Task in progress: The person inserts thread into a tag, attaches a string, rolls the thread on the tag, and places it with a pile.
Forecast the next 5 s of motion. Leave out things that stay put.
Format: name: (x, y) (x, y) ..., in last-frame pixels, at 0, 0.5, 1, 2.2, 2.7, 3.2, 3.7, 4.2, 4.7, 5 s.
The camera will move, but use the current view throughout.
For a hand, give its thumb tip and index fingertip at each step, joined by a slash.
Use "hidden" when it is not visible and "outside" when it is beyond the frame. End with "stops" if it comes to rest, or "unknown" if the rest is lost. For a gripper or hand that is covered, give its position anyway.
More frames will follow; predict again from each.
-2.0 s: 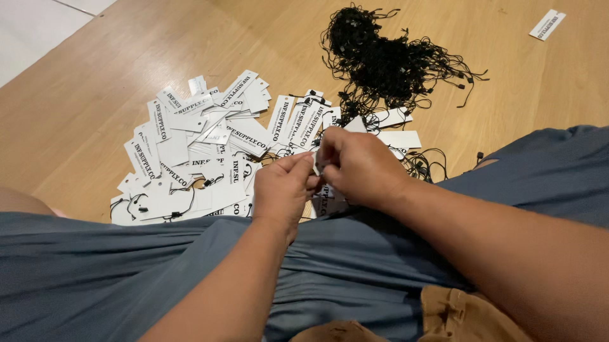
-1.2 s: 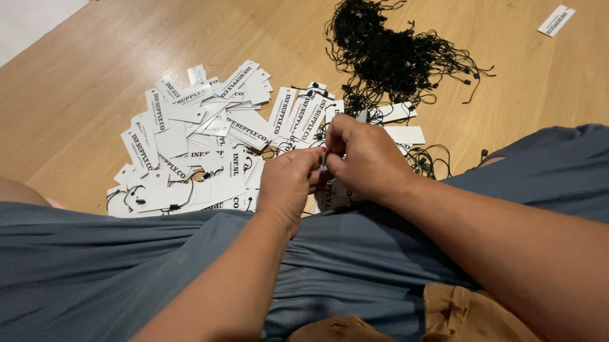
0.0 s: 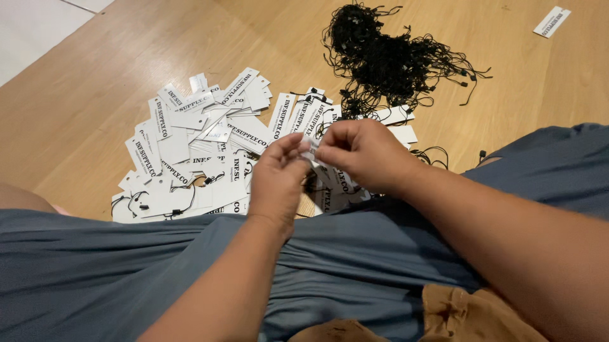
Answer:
white printed hang tag: (311, 149) (310, 155) (301, 181) (312, 182) (326, 181) (314, 183) (318, 180) (326, 179) (327, 189) (330, 189)
black tag string with plastic lock: hidden (364, 124) (290, 144) (314, 149) (329, 146) (329, 148) (321, 151) (331, 142) (328, 150) (326, 147)
left hand: (310, 156)/(304, 136) (318, 153)/(330, 153) (295, 145)/(313, 155) (319, 153)/(308, 158) (325, 151)/(325, 155) (323, 150)/(322, 154) (328, 161)/(315, 152) (323, 157)/(325, 151) (332, 165)/(321, 150) (335, 168)/(336, 157)
right hand: (320, 151)/(323, 159) (370, 100)/(368, 108) (320, 137)/(323, 134) (325, 151)/(328, 156) (336, 149)/(337, 149) (333, 153)/(337, 156) (326, 162)/(326, 165) (333, 148)/(333, 155) (322, 162)/(322, 170) (326, 155)/(329, 163)

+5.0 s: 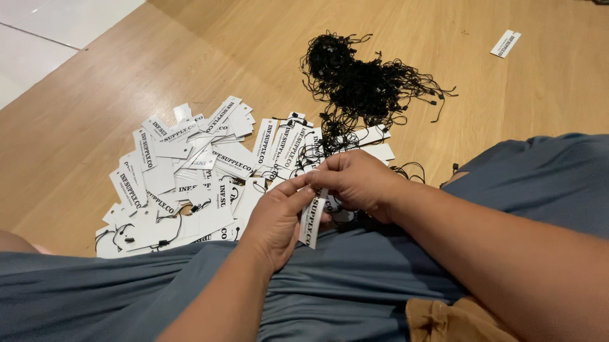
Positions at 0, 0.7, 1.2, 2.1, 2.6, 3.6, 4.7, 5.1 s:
white printed hang tag: (313, 211) (300, 199) (293, 207) (295, 204) (308, 195) (301, 206) (317, 189) (319, 192)
black tag string with plastic lock: (306, 171) (301, 166) (306, 181) (293, 171) (312, 169) (313, 173) (309, 163) (311, 178)
left hand: (317, 190)/(317, 178) (295, 178)/(293, 174) (301, 171)/(303, 171) (296, 178)/(292, 183) (315, 182)/(304, 171) (315, 184)/(307, 175) (291, 180)/(295, 168) (304, 188)/(300, 179)
right hand: (306, 178)/(310, 186) (305, 163)/(310, 172) (305, 192)/(309, 193) (301, 191)/(305, 192) (314, 178)/(316, 180) (313, 182)/(318, 189) (330, 170)/(330, 170) (332, 140)/(327, 135)

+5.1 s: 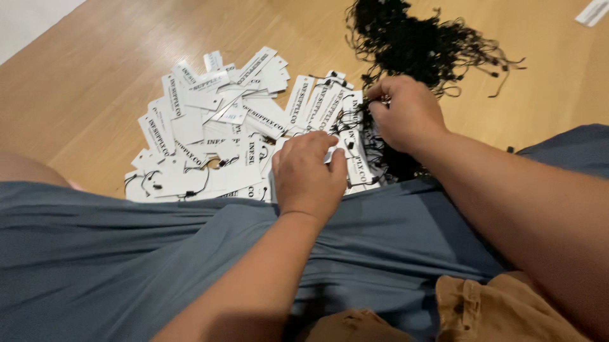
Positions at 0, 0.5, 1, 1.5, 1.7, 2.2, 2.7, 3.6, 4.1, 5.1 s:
black tag string with plastic lock: hidden (375, 82) (334, 138) (359, 138) (372, 134) (375, 120) (350, 144) (357, 149) (358, 129) (345, 132)
left hand: (339, 153)/(335, 144) (341, 155)/(342, 144) (345, 151)/(334, 123) (367, 160)/(368, 154) (358, 161)/(357, 162) (358, 157)/(357, 149) (343, 131)/(340, 129) (351, 150)/(352, 155) (282, 135)/(288, 136) (295, 135)/(290, 134)
right hand: (374, 105)/(368, 99) (373, 70)/(374, 59) (343, 138)/(333, 133) (350, 115)/(352, 147) (399, 71)/(388, 87) (416, 56)/(397, 66) (358, 116)/(348, 128) (348, 157)/(342, 124) (373, 122)/(369, 128) (356, 135)/(356, 133)

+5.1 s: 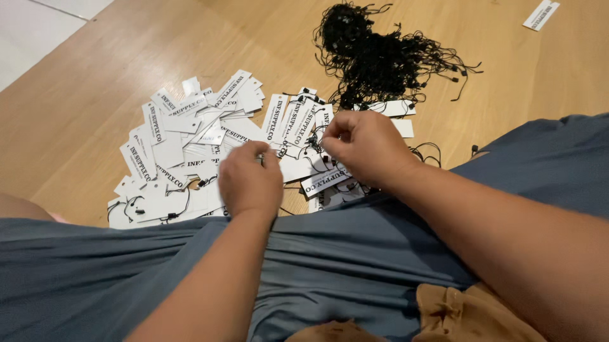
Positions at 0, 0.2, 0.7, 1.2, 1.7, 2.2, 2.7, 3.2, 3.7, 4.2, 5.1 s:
black tag string with plastic lock: (315, 145) (316, 149) (311, 164) (311, 165) (315, 145) (314, 149) (311, 153) (311, 146) (308, 148) (302, 151) (306, 146)
small stack of white hang tags: hidden hidden (212, 137) (222, 134) (212, 106) (306, 121) (277, 166) (286, 154) (270, 151) stops
left hand: (269, 152)/(266, 152) (247, 154)/(232, 143) (224, 148)/(210, 142) (248, 152)/(257, 129) (236, 121)/(243, 115) (288, 149)/(280, 101) (302, 159)/(287, 155) (323, 156)/(311, 147) (307, 157)/(290, 148) stops
right hand: (325, 148)/(326, 146) (325, 150)/(325, 150) (317, 163)/(319, 164) (319, 163)/(319, 165) (319, 142)/(319, 148) (319, 125)/(338, 137) (316, 153)/(320, 161) (313, 155)/(314, 157) (317, 145)/(306, 130) (310, 147)/(300, 134) (312, 142)/(306, 127)

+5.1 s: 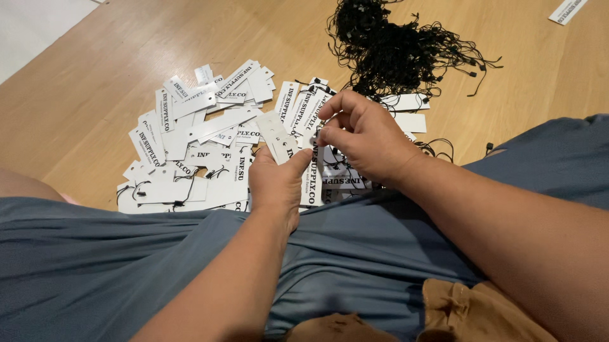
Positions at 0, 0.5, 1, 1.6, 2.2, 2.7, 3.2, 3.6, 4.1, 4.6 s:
black tag string with plastic lock: (316, 137) (318, 137) (320, 134) (322, 135) (323, 138) (322, 135) (333, 125) (332, 131) (295, 120) (338, 125)
small stack of white hang tags: (279, 141) (281, 141) (279, 141) (304, 141) (302, 140) (301, 140) (289, 138) (280, 132) (265, 131) (299, 127)
white printed hang tag: (311, 171) (312, 171) (312, 171) (322, 175) (324, 174) (326, 174) (321, 166) (313, 160) (300, 154) (329, 161)
left hand: (314, 145)/(298, 139) (316, 146)/(300, 142) (315, 147)/(301, 142) (327, 159)/(316, 152) (330, 153)/(320, 143) (330, 154)/(318, 144) (320, 144)/(308, 135) (309, 134)/(303, 124) (292, 134)/(286, 126) (331, 138)/(320, 130)
right hand: (323, 134)/(317, 118) (324, 131)/(317, 123) (325, 130)/(318, 122) (321, 135)/(330, 150) (318, 149)/(323, 154) (326, 143)/(333, 152) (334, 122)/(333, 144) (343, 133)/(342, 139) (404, 81)/(401, 82) (337, 136)/(343, 139)

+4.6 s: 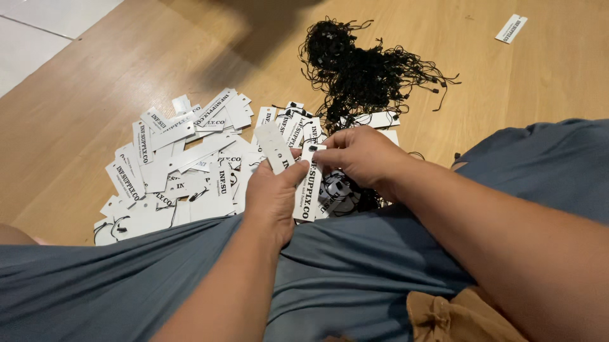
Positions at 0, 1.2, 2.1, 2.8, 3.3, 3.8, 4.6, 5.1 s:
black tag string with plastic lock: (313, 148) (315, 130) (341, 98) (324, 130) (318, 135) (320, 144) (307, 144) (309, 149)
small stack of white hang tags: (276, 152) (283, 154) (300, 169) (281, 161) (272, 160) (279, 160) (267, 153) (279, 159)
white printed hang tag: (308, 183) (316, 164) (331, 131) (314, 161) (309, 163) (312, 177) (307, 174) (326, 183)
left hand: (308, 161)/(297, 153) (319, 156)/(307, 148) (323, 188)/(321, 181) (314, 156)/(313, 158) (304, 159)/(300, 160) (315, 156)/(312, 163) (309, 162)/(291, 156) (322, 156)/(312, 157)
right hand: (313, 159)/(320, 162) (318, 149)/(321, 149) (342, 110)/(351, 117) (323, 142)/(332, 146) (326, 144)/(334, 147) (320, 151)/(324, 152) (318, 150)/(322, 152) (294, 164)/(300, 171)

